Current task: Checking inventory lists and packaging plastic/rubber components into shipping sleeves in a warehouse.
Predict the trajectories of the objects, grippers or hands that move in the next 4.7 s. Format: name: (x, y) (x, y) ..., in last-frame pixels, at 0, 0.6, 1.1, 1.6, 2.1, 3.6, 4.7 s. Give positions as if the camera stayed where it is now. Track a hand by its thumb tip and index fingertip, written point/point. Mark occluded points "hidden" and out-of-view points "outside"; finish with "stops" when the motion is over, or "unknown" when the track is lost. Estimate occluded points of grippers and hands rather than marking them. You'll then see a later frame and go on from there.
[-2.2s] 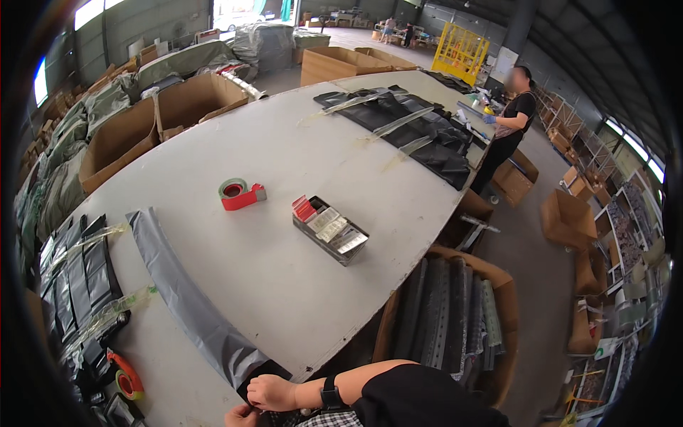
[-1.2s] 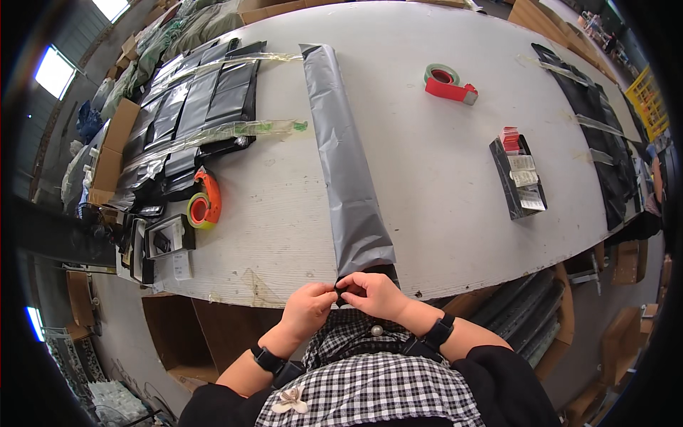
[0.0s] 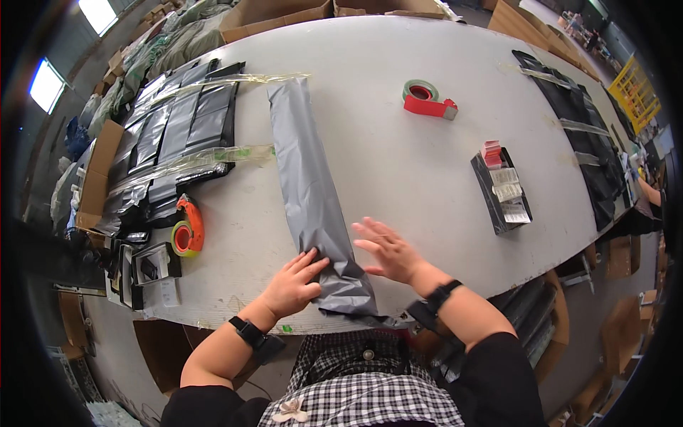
grey plastic shipping sleeve: (312, 197) (302, 240) (303, 242) (308, 253) (308, 245) (303, 245) (310, 238)
white shipping label: (170, 292) (170, 292) (170, 292) (170, 292) (170, 292) (170, 292) (239, 281)
left hand: (310, 292)/(308, 292) (304, 343)/(306, 333) (294, 338)/(296, 328) (307, 341)/(307, 338) (288, 266)/(287, 280) (183, 300)/(179, 298) (269, 320)/(262, 303)
right hand: (365, 267)/(357, 242) (350, 323)/(347, 321) (357, 315)/(355, 311) (350, 344)/(350, 324) (338, 255)/(344, 262) (311, 289)/(314, 265) (283, 287)/(282, 283)

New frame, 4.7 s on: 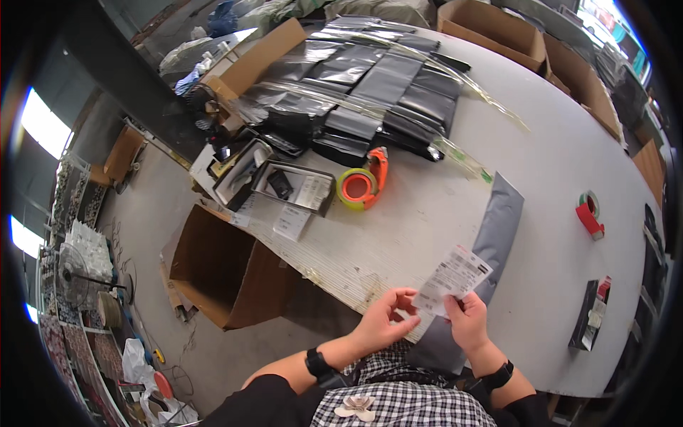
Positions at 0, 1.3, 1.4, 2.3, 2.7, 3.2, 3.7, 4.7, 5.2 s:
grey plastic shipping sleeve: (489, 262) (489, 262) (489, 262) (489, 262) (489, 262) (467, 269) (452, 277) (452, 326) (446, 309)
white shipping label: (452, 281) (475, 300) (476, 299) (517, 253) (499, 246) (481, 249) (472, 255) (478, 297) (464, 275)
red dispenser with green tape: (589, 215) (589, 215) (589, 215) (589, 215) (589, 215) (589, 215) (564, 238) (438, 413) (423, 363)
left hand: (416, 319)/(416, 299) (441, 330)/(443, 327) (441, 331)/(444, 328) (501, 270)/(502, 227) (477, 232)/(488, 205) (459, 303)/(441, 251) (431, 350)/(396, 320) (403, 394)/(403, 393) (403, 354)/(406, 352)
right hand: (444, 297)/(441, 291) (451, 335)/(451, 323) (452, 334)/(452, 323) (514, 277)/(515, 273) (501, 278)/(500, 272) (499, 288)/(517, 263) (546, 244)/(555, 237) (463, 421)/(457, 399) (438, 361)/(431, 352)

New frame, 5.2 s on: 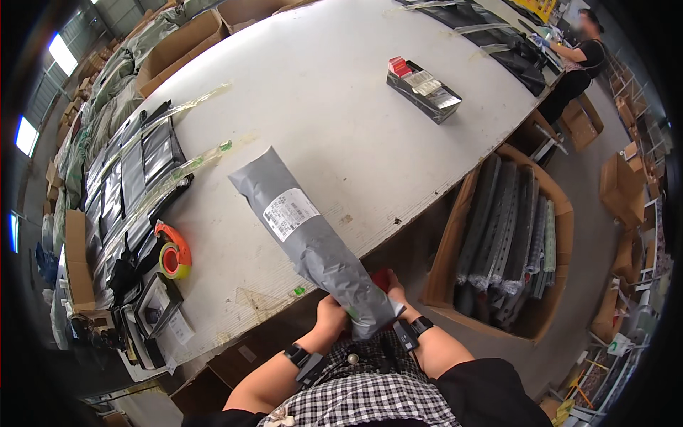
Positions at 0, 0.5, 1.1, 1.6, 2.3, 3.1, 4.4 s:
grey plastic shipping sleeve: (312, 243) (319, 231) (322, 231) (315, 227) outside hidden hidden
white shipping label: (290, 212) (288, 207) (289, 217) (306, 217) hidden hidden hidden
red dispenser with green tape: (381, 281) (366, 321) (401, 193) (384, 136) stops
left hand: (347, 300)/(349, 296) (354, 270)/(381, 245) (366, 258)/(376, 238) (364, 283)/(381, 273) (230, 160)/(219, 120) (244, 329)/(234, 320) (321, 296)/(331, 284)
right hand: (388, 266)/(375, 269) (378, 277)/(370, 273) (387, 205)/(392, 185) (384, 312)/(380, 290) (329, 97)/(309, 94) (378, 224)/(369, 209) (377, 258)/(372, 242)

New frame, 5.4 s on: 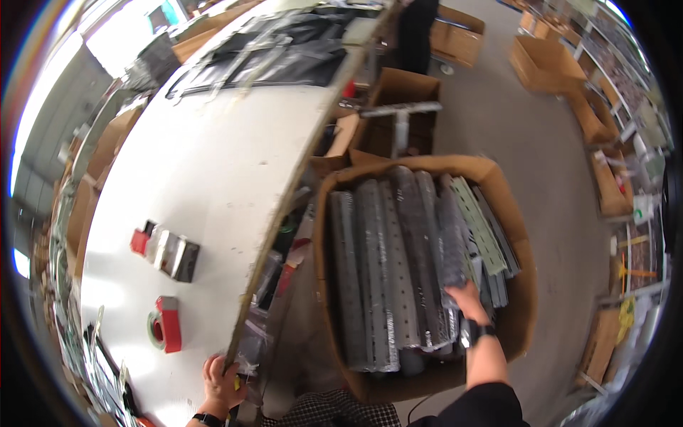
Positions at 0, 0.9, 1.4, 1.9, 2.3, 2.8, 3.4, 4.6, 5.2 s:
wrapped grey dotted mat roll: (454, 240) (158, 357) (160, 345) (156, 345) (155, 345) (150, 347) (208, 379) (213, 417) (202, 403)
grey plastic shipping sleeve: hidden (105, 395) (111, 392) (111, 391) (115, 392) hidden (128, 368) (135, 325) (127, 339)
left hand: (241, 382)/(235, 367) (134, 422)/(129, 417) (148, 426)/(141, 421) (145, 424)/(143, 422) (151, 425)/(148, 424) unknown
right hand: (446, 294)/(456, 285) (198, 388)/(172, 364) (185, 370)/(165, 345) (182, 370)/(163, 345) (183, 371)/(163, 346) (178, 371)/(163, 346) outside/(244, 402) (217, 425)/(204, 391) (188, 386)/(189, 380)

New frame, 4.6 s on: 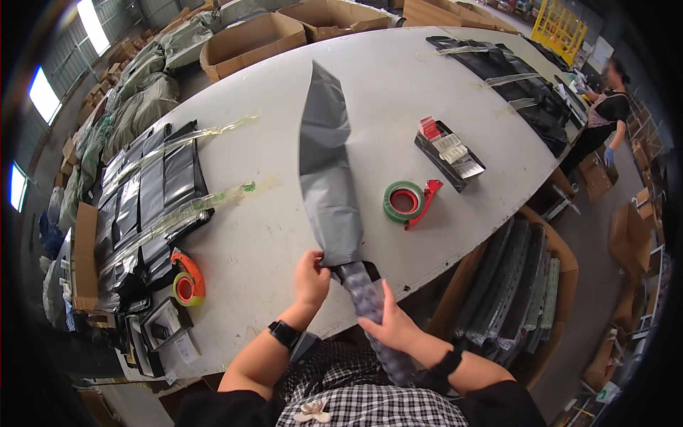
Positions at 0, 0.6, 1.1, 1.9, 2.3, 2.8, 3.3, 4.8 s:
wrapped grey dotted mat roll: (369, 310) (334, 290) (354, 313) (343, 309) (355, 310) (360, 321) (355, 326) hidden
grey plastic shipping sleeve: (328, 171) (286, 173) (287, 203) (297, 187) (299, 182) (295, 185) (299, 192) (288, 195)
small white insert packet: hidden hidden (457, 173) (457, 173) (364, 296) hidden hidden hidden
left hand: (323, 269)/(317, 254) (301, 263)/(297, 252) (316, 297)/(312, 284) (305, 295)/(306, 281) (322, 282)/(319, 275) (326, 279)/(324, 271) (325, 297)/(314, 290) (312, 322)/(312, 315)
right hand: (364, 321)/(389, 278) (339, 265)/(342, 259) (464, 182)/(462, 176) (464, 179)/(465, 178) (386, 295)/(378, 293) (337, 293)/(340, 271) (336, 299)/(331, 281) (314, 312)/(311, 304)

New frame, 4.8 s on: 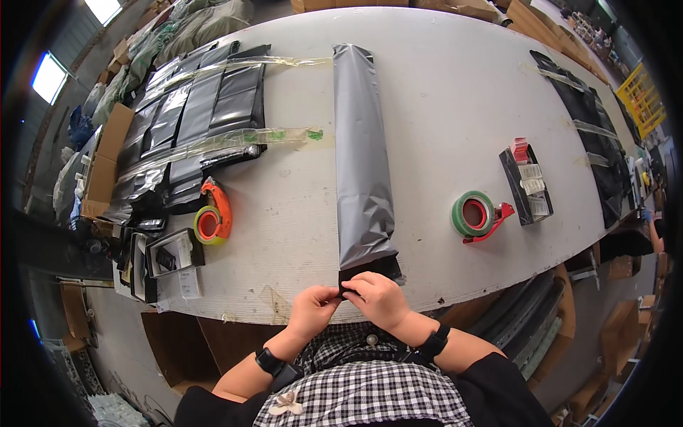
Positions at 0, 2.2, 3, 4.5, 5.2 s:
grey plastic shipping sleeve: (363, 160) (350, 231) (352, 225) stops
white shipping label: (190, 284) (190, 284) (192, 285) (409, 258) (409, 265)
left hand: (338, 300)/(340, 293) (333, 252)/(323, 236) (204, 290)/(195, 286) (360, 278)/(360, 274) (396, 272)/(396, 272)
right hand: (347, 294)/(347, 285) (371, 246)/(386, 235) (396, 255)/(401, 229) (400, 263)/(396, 249) (403, 286)/(403, 262)

